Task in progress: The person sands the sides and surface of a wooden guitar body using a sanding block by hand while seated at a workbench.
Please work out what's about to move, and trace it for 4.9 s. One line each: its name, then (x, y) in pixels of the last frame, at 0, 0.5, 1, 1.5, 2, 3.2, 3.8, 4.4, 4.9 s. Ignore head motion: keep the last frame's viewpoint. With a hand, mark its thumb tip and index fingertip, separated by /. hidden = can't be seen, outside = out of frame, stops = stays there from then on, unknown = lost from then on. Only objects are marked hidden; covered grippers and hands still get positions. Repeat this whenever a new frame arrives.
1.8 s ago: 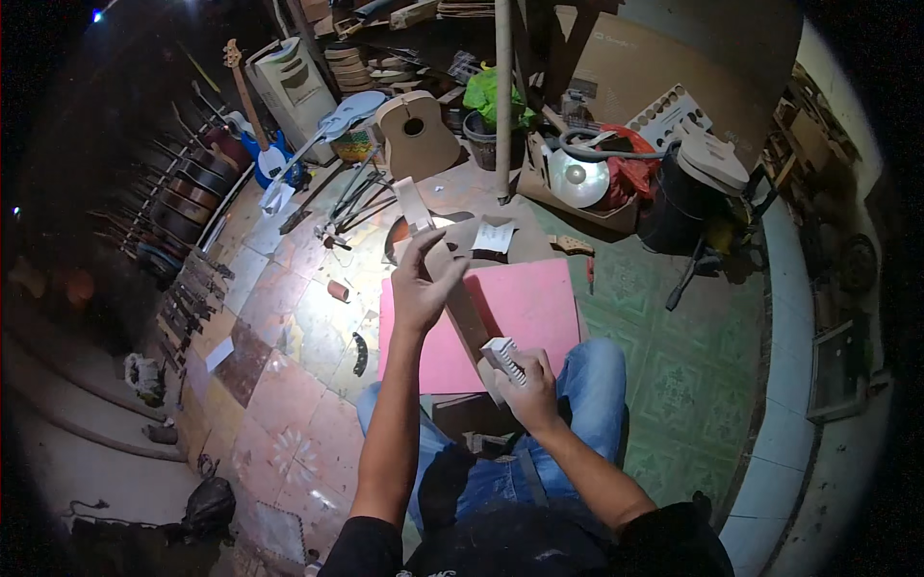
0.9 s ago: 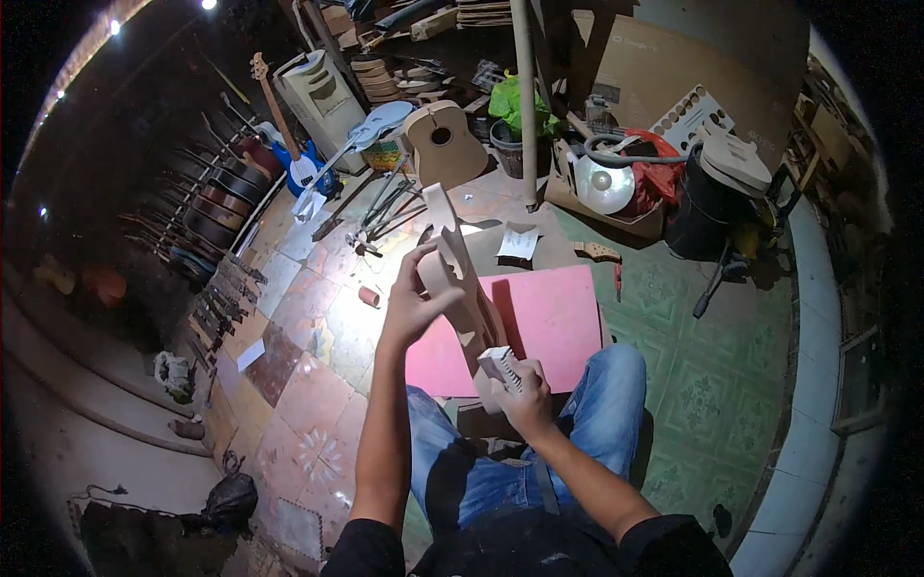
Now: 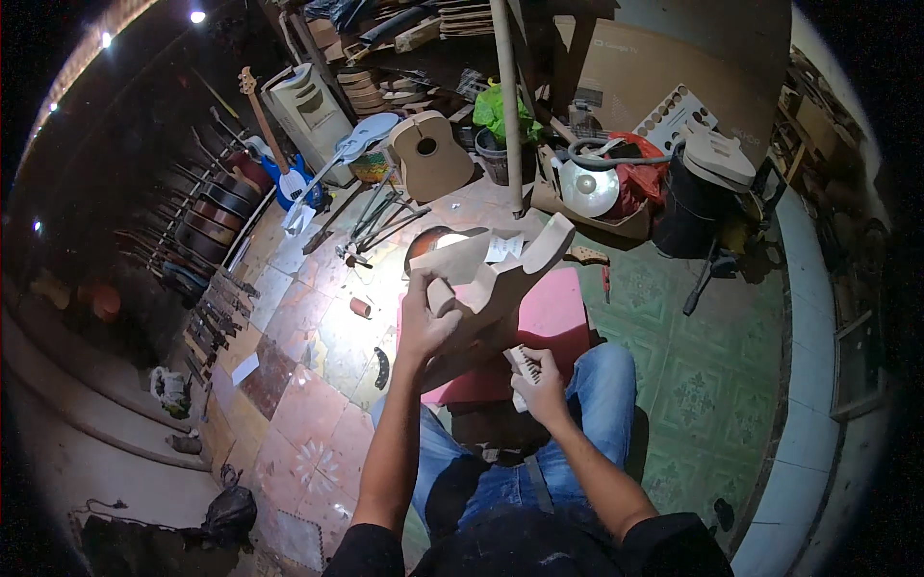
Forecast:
unfinished wooden electric guitar body: (484, 306) (501, 320) (502, 336) (494, 334) (479, 320) (488, 323) (501, 337) (513, 357) (520, 362)
sanding block with white printed wrap: (523, 369) (513, 361) (490, 404) (494, 409) hidden hidden hidden hidden hidden
small folded reddish sandpaper: hidden hidden hidden hidden hidden hidden (501, 390) (499, 411) (505, 417)
left hand: (458, 308)/(443, 277) (448, 347)/(435, 338) (441, 372)/(431, 365) (431, 367)/(424, 360) (422, 338)/(398, 334) (391, 341)/(405, 343) (410, 366)/(422, 368) (456, 418)/(450, 402) (457, 412)/(458, 405)
right hand: (515, 377)/(524, 352) (508, 374)/(522, 341) (499, 426)/(480, 368) (503, 428)/(485, 381) (531, 379)/(539, 374) (529, 381)/(533, 377) (506, 405)/(500, 385) (501, 421)/(492, 402) (507, 423)/(497, 405)

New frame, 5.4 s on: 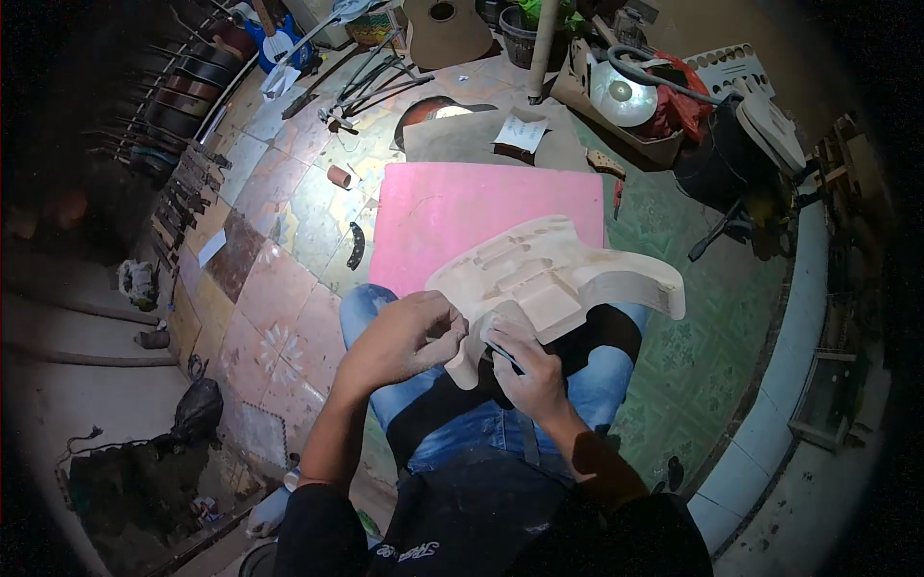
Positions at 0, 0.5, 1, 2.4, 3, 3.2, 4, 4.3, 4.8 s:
small folded reddish sandpaper: (501, 346) (499, 345) (501, 344) (478, 343) (479, 324) (481, 337) (499, 342) (483, 336) (467, 336)
left hand: (457, 339)/(452, 331) (438, 297)/(437, 308) (443, 350)/(456, 340) (423, 326)/(450, 329) (448, 327)/(457, 329) (430, 331)/(455, 333) (390, 322)/(432, 315) (427, 333)/(461, 318) (390, 313)/(428, 312)
right hand: (501, 359)/(494, 337) (500, 356)/(494, 333) (504, 348)/(495, 327) (490, 359)/(476, 325) (496, 343)/(482, 305) (490, 359)/(479, 322) (516, 365)/(495, 335) (501, 361)/(486, 328) (474, 361)/(459, 325)

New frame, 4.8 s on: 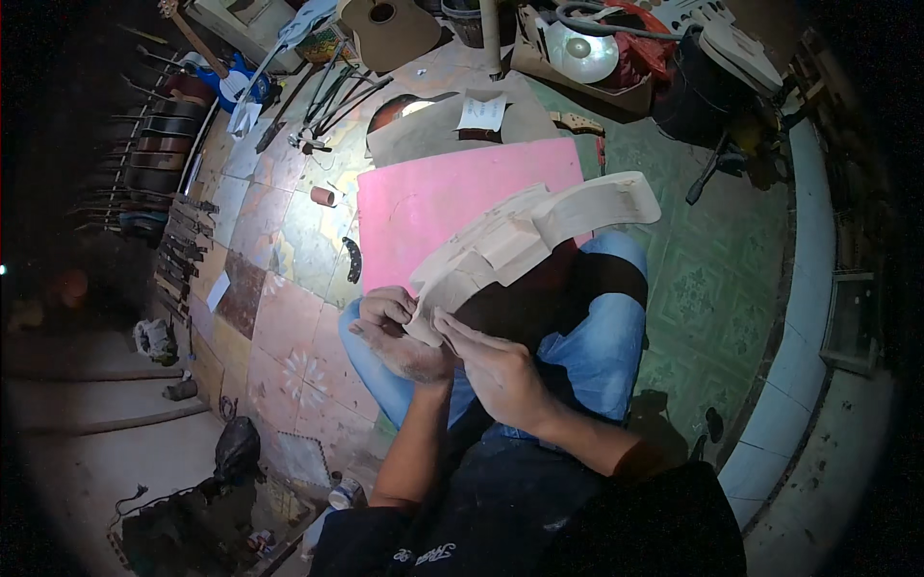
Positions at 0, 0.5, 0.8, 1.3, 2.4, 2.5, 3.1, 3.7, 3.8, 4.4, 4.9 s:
unfinished wooden electric guitar body: (508, 248) (514, 245) (519, 238) (483, 219) (477, 238) (479, 239) (476, 233) (481, 220) (470, 216) (486, 201) (486, 195)
small folded reddish sandpaper: (449, 333) (482, 292) (500, 323) (499, 312) (449, 321) (451, 324) (466, 302) (480, 265) (486, 270) (506, 233) (507, 228)
left hand: (362, 327)/(404, 317) (361, 328)/(410, 310) (407, 332)/(428, 300) (348, 293)/(402, 293) (382, 370)/(409, 283) (381, 372)/(414, 285) (392, 345)/(416, 249) (422, 311)/(422, 217) (416, 287)/(420, 210) (451, 232)/(478, 193) (407, 267)/(433, 168)
right hand: (463, 356)/(437, 324) (500, 317)/(479, 282) (504, 353)/(493, 313) (502, 333)/(502, 300) (481, 346)/(434, 321) (488, 350)/(442, 324) (508, 321)/(458, 291) (514, 298)/(464, 259) (522, 303)/(472, 268) (539, 272)/(481, 229) (540, 268)/(493, 222)

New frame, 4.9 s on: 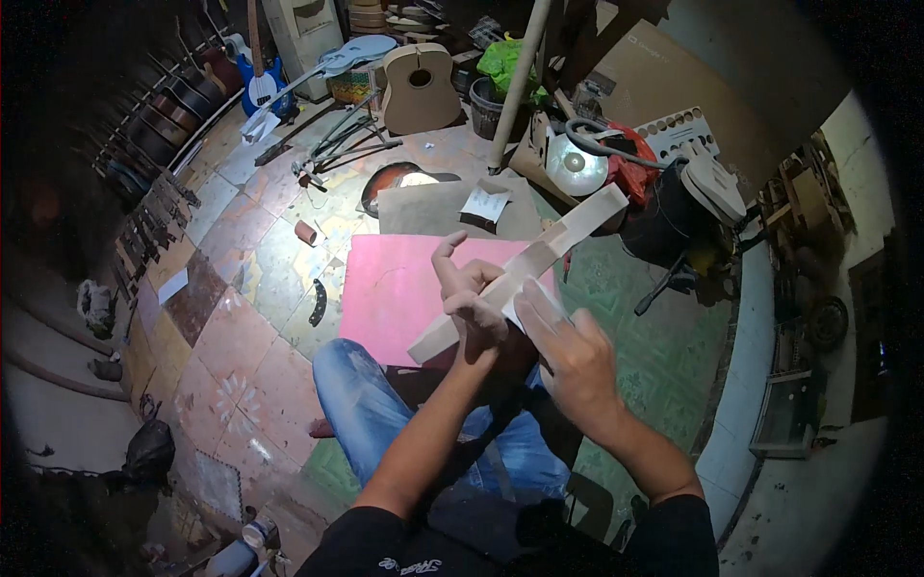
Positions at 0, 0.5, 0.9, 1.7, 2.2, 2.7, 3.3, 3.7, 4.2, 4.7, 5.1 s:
unfinished wooden electric guitar body: (520, 277) (519, 274) (535, 273) (535, 279) (538, 279) (527, 275) (496, 263) (512, 256) (523, 250) stops
small folded reddish sandpaper: (528, 304) (524, 307) (520, 293) (520, 310) (520, 314) (541, 345) (537, 369) (498, 266) (506, 267) (516, 255) (507, 274)
left hand: (462, 315)/(470, 243) (457, 317)/(464, 245) (468, 309)/(474, 244) (444, 302)/(450, 246) (458, 312)/(471, 248) (452, 274)/(459, 239) (435, 248)/(442, 248) (471, 261)/(461, 260) (479, 250)/(466, 240) (485, 266)/(466, 257) (480, 267)/(467, 262)
right hand: (544, 339)/(522, 298) (541, 341)/(515, 294) (536, 331)/(513, 291) (523, 342)/(502, 287) (533, 343)/(512, 302) (558, 372)/(535, 333) (539, 391)/(530, 353) (524, 303)/(504, 269) (520, 297)/(493, 267) (523, 311)/(500, 277) (526, 301)/(505, 270)

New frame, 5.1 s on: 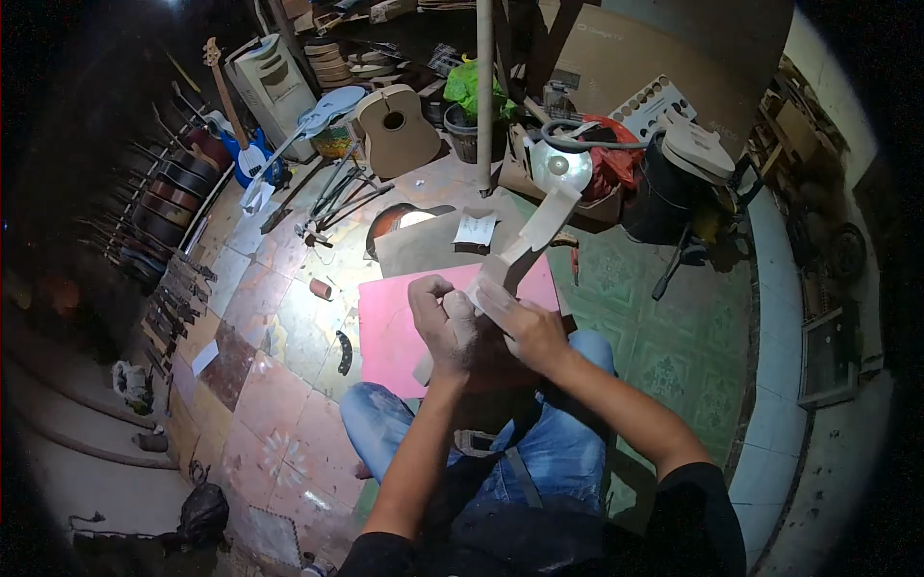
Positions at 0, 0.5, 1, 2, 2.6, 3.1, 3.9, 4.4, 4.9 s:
small folded reddish sandpaper: (488, 296) (483, 293) (476, 298) (462, 320) (469, 313) (487, 293) (502, 292) (501, 294) (496, 285)
left hand: (456, 295)/(447, 293) (456, 295)/(459, 299) (445, 291)/(450, 300) (430, 302)/(437, 305) (439, 300)/(444, 302) (454, 290)/(455, 291) (484, 290)/(476, 288) stops
right hand: (512, 317)/(485, 293) (502, 323)/(478, 297) (492, 323)/(469, 297) (483, 332)/(459, 305) (486, 327)/(462, 300) (510, 313)/(481, 290) (521, 330)/(496, 287) (512, 321)/(489, 281) (519, 305)/(492, 267)

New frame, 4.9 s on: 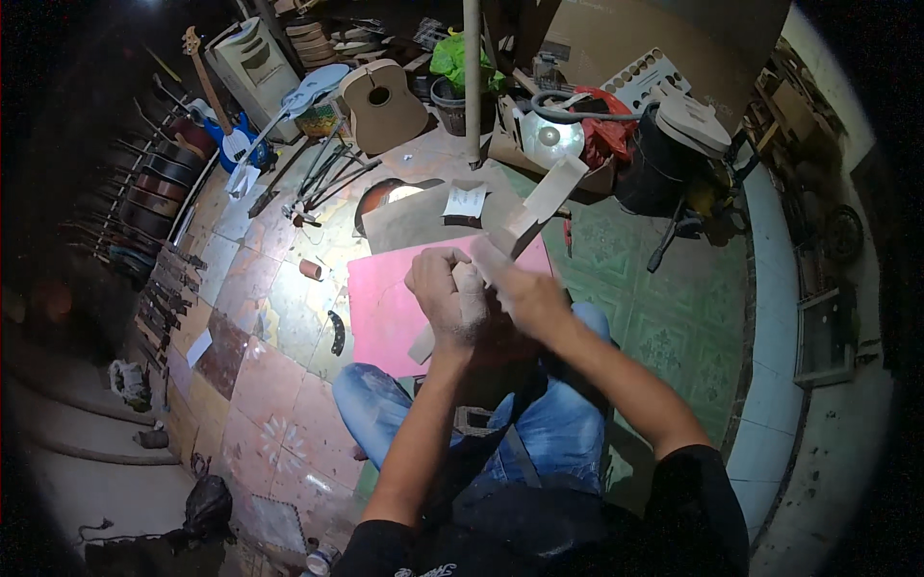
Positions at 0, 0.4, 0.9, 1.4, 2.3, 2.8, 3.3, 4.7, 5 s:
unfinished wooden electric guitar body: (502, 248) (500, 258) (497, 255) (492, 251) (501, 254) (471, 276) (440, 281) (435, 294) (414, 275)
small folded reddish sandpaper: (488, 258) (482, 272) (481, 266) (473, 258) (475, 263) (566, 246) (466, 249) (494, 262) (479, 247)
left hand: (471, 265)/(463, 265) (468, 279)/(459, 274) (466, 277)/(456, 276) (442, 283)/(438, 282) (447, 277)/(442, 274) (404, 316)/(384, 305) (378, 285)/(340, 288) (368, 257)/(339, 244) (494, 319)/(430, 270)
right hand: (512, 278)/(483, 239) (499, 298)/(470, 257) (495, 300)/(469, 259) (495, 302)/(465, 265) (491, 302)/(460, 272) (572, 283)/(553, 226) (478, 285)/(459, 234) (475, 316)/(486, 247) (503, 258)/(478, 238)

